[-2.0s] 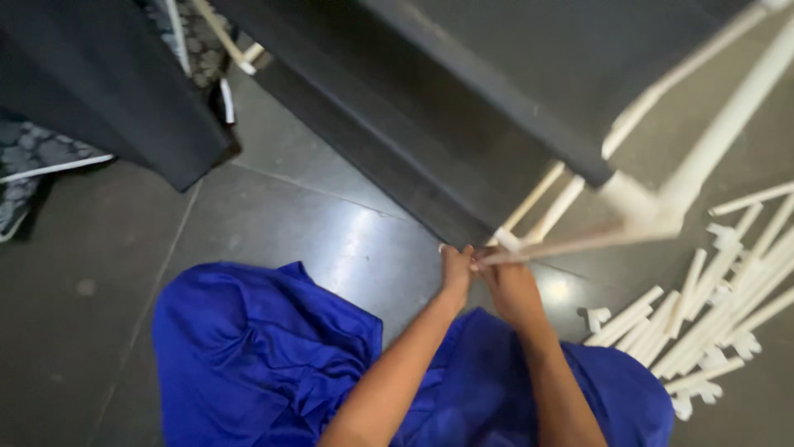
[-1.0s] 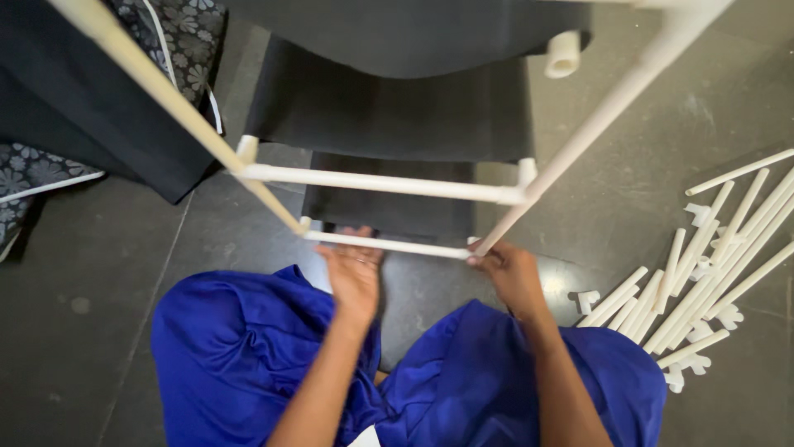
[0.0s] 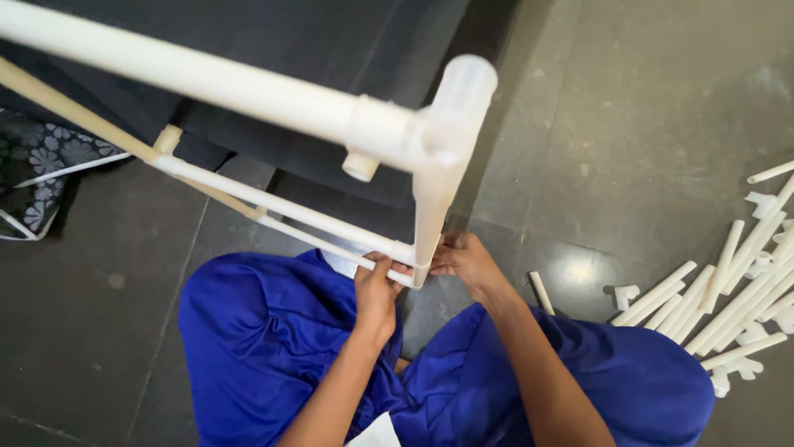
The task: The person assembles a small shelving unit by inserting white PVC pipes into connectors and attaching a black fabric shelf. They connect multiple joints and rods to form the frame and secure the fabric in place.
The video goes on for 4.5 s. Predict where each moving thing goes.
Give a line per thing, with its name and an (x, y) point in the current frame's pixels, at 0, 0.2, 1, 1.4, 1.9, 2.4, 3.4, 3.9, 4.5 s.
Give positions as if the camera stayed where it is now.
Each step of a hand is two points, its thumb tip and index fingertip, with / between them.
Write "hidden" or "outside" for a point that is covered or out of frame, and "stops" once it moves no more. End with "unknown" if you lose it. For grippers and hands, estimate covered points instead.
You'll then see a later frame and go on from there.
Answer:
black fabric shelf rack with white pipe frame: (285, 124) (281, 128) (293, 123) (287, 120) (293, 78) (354, 44) (500, 24) (508, 2) (603, 19)
short white pipe: (542, 293) (542, 293) (542, 293) (542, 293) (542, 293) (542, 293) (542, 293) (542, 293) (648, 255)
left hand: (388, 256)/(386, 254) (386, 256)/(387, 253) (379, 248)/(385, 248) (368, 252)/(382, 232) (387, 227)/(392, 233) (440, 262)/(428, 225) (391, 230)/(384, 196) (569, 219)/(556, 198) (686, 190)/(670, 164)
right hand: (431, 248)/(425, 246) (431, 251)/(427, 247) (450, 219)/(438, 232) (442, 227)/(438, 243) (437, 224)/(433, 238) (472, 216)/(470, 203) (655, 190)/(692, 165) (599, 291)/(606, 289) (628, 279)/(643, 276)

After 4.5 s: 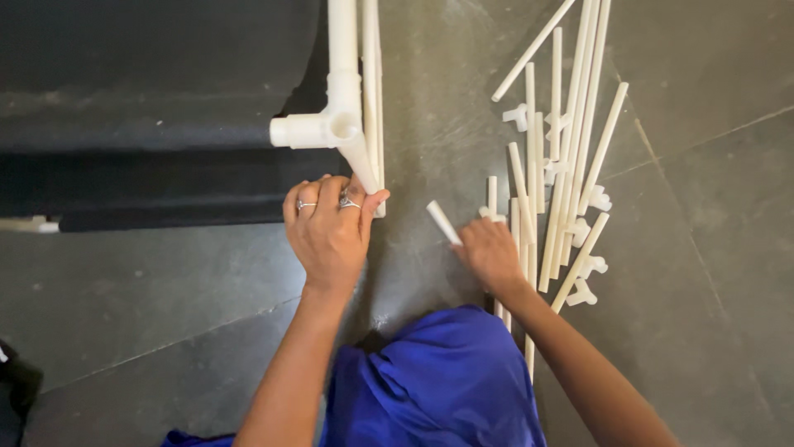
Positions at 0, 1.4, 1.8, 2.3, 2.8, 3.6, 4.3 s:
black fabric shelf rack with white pipe frame: (186, 106) outside outside outside outside outside (41, 169)
short white pipe: (447, 227) (730, 160) (644, 156) (507, 136) (556, 63) (439, 431) outside
left hand: (386, 189)/(363, 175) (362, 308)/(346, 271) (363, 297)/(357, 264) (391, 310)/(388, 292) (423, 254)/(342, 196) (359, 388)/(346, 368) outside
right hand: (455, 249)/(463, 240) (487, 223)/(499, 175) (464, 230)/(461, 198) (432, 216)/(430, 187) (393, 220)/(396, 194) (398, 118)/(388, 42) (282, 386)/(263, 370)

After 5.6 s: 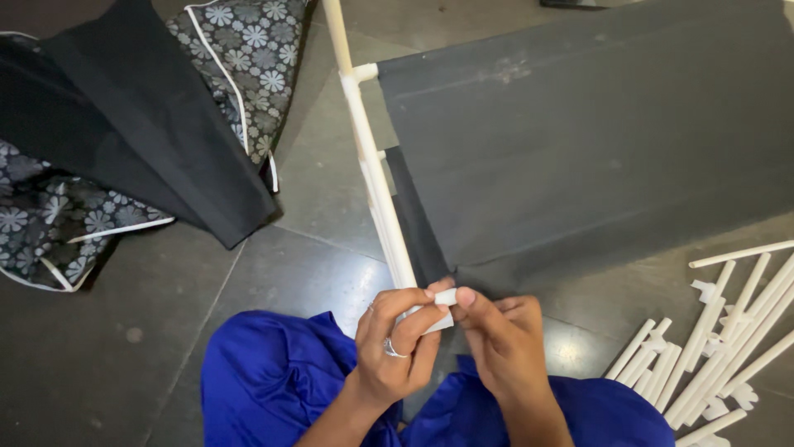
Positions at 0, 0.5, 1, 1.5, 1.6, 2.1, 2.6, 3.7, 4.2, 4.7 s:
black fabric shelf rack with white pipe frame: (583, 155) (558, 147) (544, 155) (549, 158) (551, 157) (551, 158) (563, 149) (623, 177) (689, 193) (704, 195)
short white pipe: (337, 35) (336, 31) (336, 32) (342, 28) (343, 27) (340, 27) (338, 15) (415, 214) hidden hidden
white pipe: (742, 253) (742, 253) (742, 253) (742, 253) (742, 253) (742, 253) (742, 253) (742, 253) (763, 232) hidden
left hand: (433, 315)/(436, 306) (403, 307)/(407, 289) (401, 295)/(400, 279) (413, 293)/(420, 279) (413, 297)/(421, 273) (365, 230)/(370, 189) (385, 232)/(403, 225) (726, 345)/(700, 304) (721, 336)/(686, 297) (724, 329)/(682, 298)
right hand: (469, 292)/(457, 316) (457, 290)/(438, 296) (444, 294)/(446, 257) (449, 297)/(456, 251) (448, 297)/(459, 254) (507, 257)/(486, 273) (513, 250)/(494, 261) (666, 424)/(687, 406) (636, 359)/(655, 340) (686, 412)/(733, 407)

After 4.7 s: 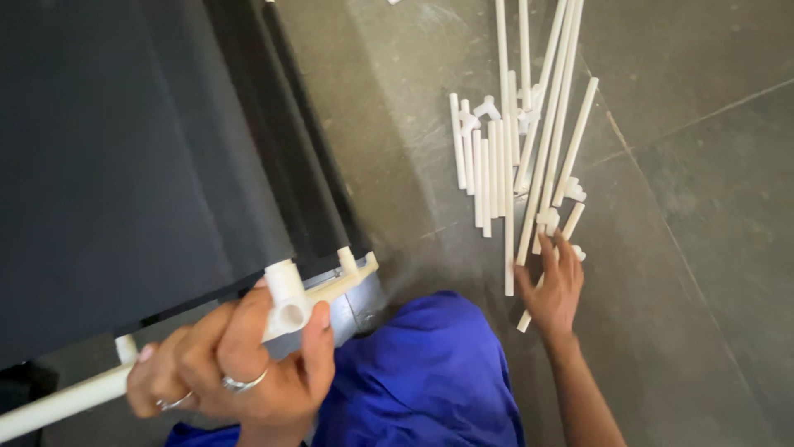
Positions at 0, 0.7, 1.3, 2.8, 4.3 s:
black fabric shelf rack with white pipe frame: (143, 180) (161, 178) (107, 189) (66, 198) (8, 183)
short white pipe: (458, 140) (458, 140) (441, 145) outside (285, 394)
white pipe: (551, 267) (555, 203) (551, 226) stops
left hand: (321, 307)/(269, 296) (324, 310)/(275, 304) (331, 311)/(280, 296) (303, 364)/(254, 345) (301, 363)/(272, 360)
right hand: (514, 266)/(543, 235) (489, 237)/(527, 210) (453, 188)/(456, 180) (289, 388)/(292, 357) outside/(303, 392)

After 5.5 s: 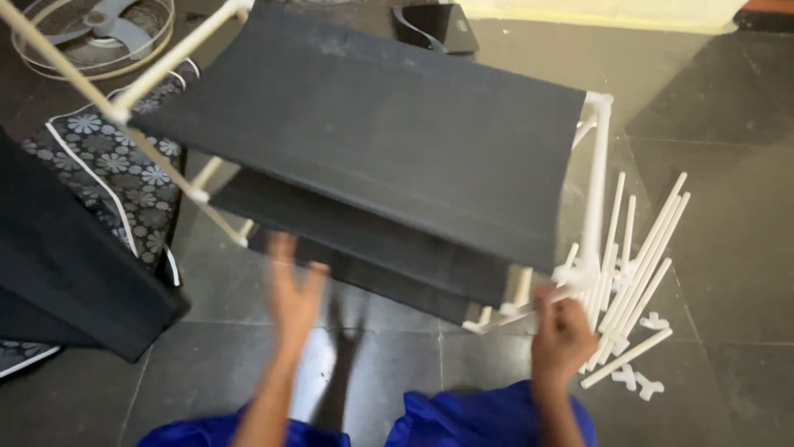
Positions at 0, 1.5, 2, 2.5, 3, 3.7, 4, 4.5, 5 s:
black fabric shelf rack with white pipe frame: (378, 161) (372, 176) (382, 169) (379, 173) (379, 175) (394, 177) (425, 176) (420, 160) (396, 164)
short white pipe: hidden (548, 292) (687, 204) (627, 171) (596, 173) (637, 159) stops
short white pipe: hidden hidden (581, 299) (581, 299) (581, 299) (565, 301) (550, 303) (573, 285) (402, 251)
left hand: (321, 264)/(283, 228) (352, 339)/(324, 337) (498, 279)/(493, 243) (498, 275)/(496, 247) (490, 275)/(488, 242) (452, 273)/(457, 249) (518, 285)/(528, 253) (384, 314)/(352, 283) (379, 312)/(364, 276)
right hand: (544, 295)/(545, 294) (542, 306)/(539, 303) (595, 236)/(595, 217) (565, 233)/(567, 221) (547, 244)/(551, 229) (553, 329)/(566, 332) (538, 315)/(533, 318) (500, 311)/(508, 285) (383, 285)/(383, 279)

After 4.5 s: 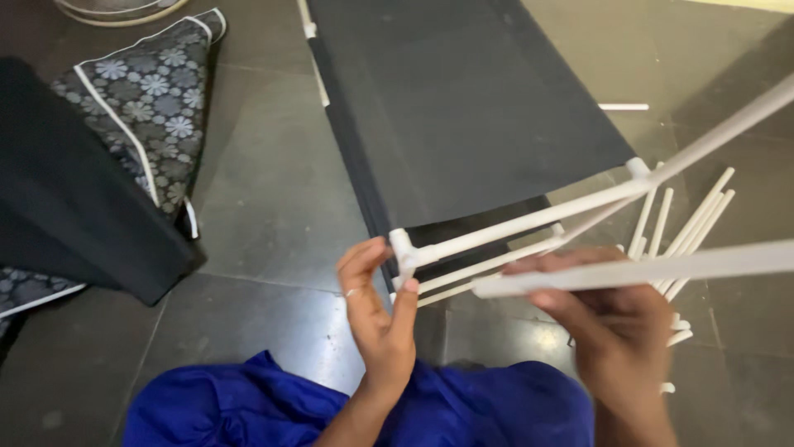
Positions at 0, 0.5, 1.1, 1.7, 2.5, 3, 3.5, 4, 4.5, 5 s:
black fabric shelf rack with white pipe frame: (465, 124) (439, 127) (438, 106) (397, 110) (408, 155) (450, 164) (450, 164) (386, 126) (407, 113) (445, 156)
short white pipe: (726, 130) (726, 130) (726, 130) (564, 214) (309, 274) (309, 286) (309, 286) (327, 238) (384, 234) (324, 303)
short white pipe: (639, 271) (451, 214) (407, 223) (146, 135) hidden hidden hidden (116, 28) stops
bunch of white plastic connectors: (653, 373) (653, 373) (653, 373) (653, 373) (663, 368) (645, 365) (646, 334) (665, 348) (632, 236) (442, 152)
white pipe: (648, 347) (648, 347) (648, 347) (648, 347) (648, 347) (648, 347) (675, 342) (708, 362) (708, 362) hidden
left hand: (412, 284)/(382, 249) (407, 282)/(394, 243) (419, 272)/(416, 247) (253, 215)/(220, 200) (392, 270)/(376, 250) (490, 367)/(456, 320) (512, 298)/(515, 277) (473, 232)/(405, 218) (393, 250)/(391, 215) (313, 310)/(306, 280)
right hand: (540, 292)/(552, 265) (417, 253)/(418, 247) (421, 270)/(425, 248) (489, 294)/(495, 264) (647, 362)/(646, 352) (631, 365)/(644, 360) (631, 335)/(645, 323) (664, 343)/(665, 338) (628, 230)/(634, 219) (438, 162)/(442, 145)

